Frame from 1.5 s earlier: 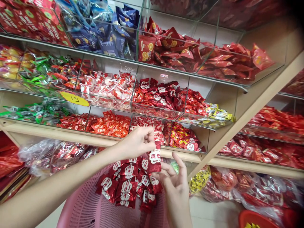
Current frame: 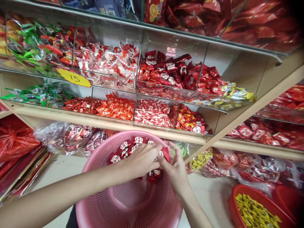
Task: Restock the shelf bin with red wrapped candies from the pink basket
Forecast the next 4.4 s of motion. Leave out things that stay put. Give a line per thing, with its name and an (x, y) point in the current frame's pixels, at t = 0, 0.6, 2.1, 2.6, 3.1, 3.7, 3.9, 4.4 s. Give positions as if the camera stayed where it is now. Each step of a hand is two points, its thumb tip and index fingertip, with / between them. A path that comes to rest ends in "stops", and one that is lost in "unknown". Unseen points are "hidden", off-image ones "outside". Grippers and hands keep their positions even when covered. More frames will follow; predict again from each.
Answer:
red candy packet with white label: hidden hidden hidden hidden (180, 64) (157, 112) (154, 119) (153, 123)
left hand: (159, 163)/(163, 151) (154, 187)/(153, 187) (157, 170)/(151, 175) unknown
right hand: (160, 154)/(168, 142) (180, 160)/(190, 150) (176, 145)/(173, 158) (175, 73)/(176, 74) (184, 61)/(183, 64) (171, 113)/(171, 117) (171, 119)/(169, 125) (177, 119)/(175, 114)

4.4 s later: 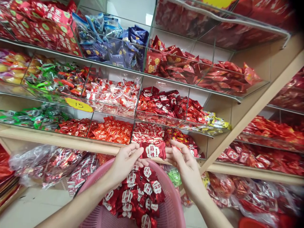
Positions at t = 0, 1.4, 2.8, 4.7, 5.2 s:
red candy packet with white label: (152, 151) (149, 221) (154, 227) hidden hidden
left hand: (146, 149)/(142, 154) (153, 207)/(142, 212) outside/(158, 219) (176, 104)/(172, 107) (176, 100)/(175, 103)
right hand: (174, 148)/(172, 142) (177, 177)/(178, 166) (174, 183)/(171, 180) unknown

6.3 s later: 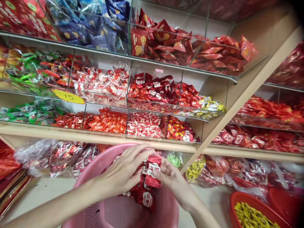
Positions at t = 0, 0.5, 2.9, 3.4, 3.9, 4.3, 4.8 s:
red candy packet with white label: hidden hidden hidden (163, 95) (158, 90) (136, 142) (142, 176)
left hand: (140, 171)/(155, 153) (146, 179)/(149, 168) unknown
right hand: (155, 171)/(152, 160) (158, 174)/(156, 177) (165, 97)/(164, 94) (162, 94)/(166, 94) (162, 82)/(163, 88) (145, 138)/(147, 142) (143, 164)/(143, 164)

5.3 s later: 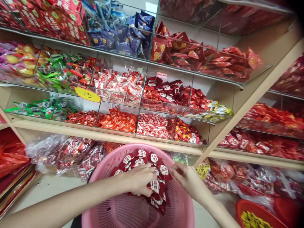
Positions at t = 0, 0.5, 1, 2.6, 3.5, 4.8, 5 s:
red candy packet with white label: hidden hidden hidden (174, 89) (149, 134) (123, 170) (123, 171)
left hand: (152, 193)/(152, 185) (154, 192)/(157, 183) (148, 177)/(154, 171) (141, 174)/(150, 168) (147, 135)/(147, 139) (119, 176)/(125, 169) unknown
right hand: (171, 169)/(173, 177) (173, 163)/(175, 170) (177, 100)/(176, 101) (176, 93)/(176, 95) (161, 127)/(161, 129) (150, 159)/(149, 158) (150, 159)/(150, 159)

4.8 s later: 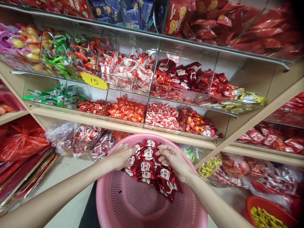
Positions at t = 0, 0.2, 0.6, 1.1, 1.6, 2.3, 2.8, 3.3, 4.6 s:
right hand: (159, 149)/(158, 148) (160, 150)/(159, 149) (145, 149)/(141, 149) (138, 150)/(137, 148) (136, 151)/(136, 151) (171, 104)/(165, 100) (177, 82)/(185, 79) (185, 73)/(189, 77) (155, 171)/(155, 167)

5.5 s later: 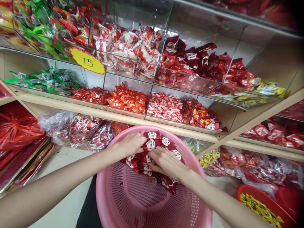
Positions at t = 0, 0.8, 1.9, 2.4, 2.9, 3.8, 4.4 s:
red candy packet with white label: hidden hidden (181, 104) (170, 141) (174, 162) (179, 156) hidden
left hand: (142, 149)/(142, 146) (136, 142)/(134, 143) (183, 113)/(182, 87) (179, 139)/(173, 137) (172, 170)/(175, 158) (179, 181)/(179, 161) (171, 158)/(165, 153)
right hand: (150, 163)/(152, 161) (201, 61)/(196, 59) (198, 102)/(198, 105) (170, 145)/(170, 135) unknown

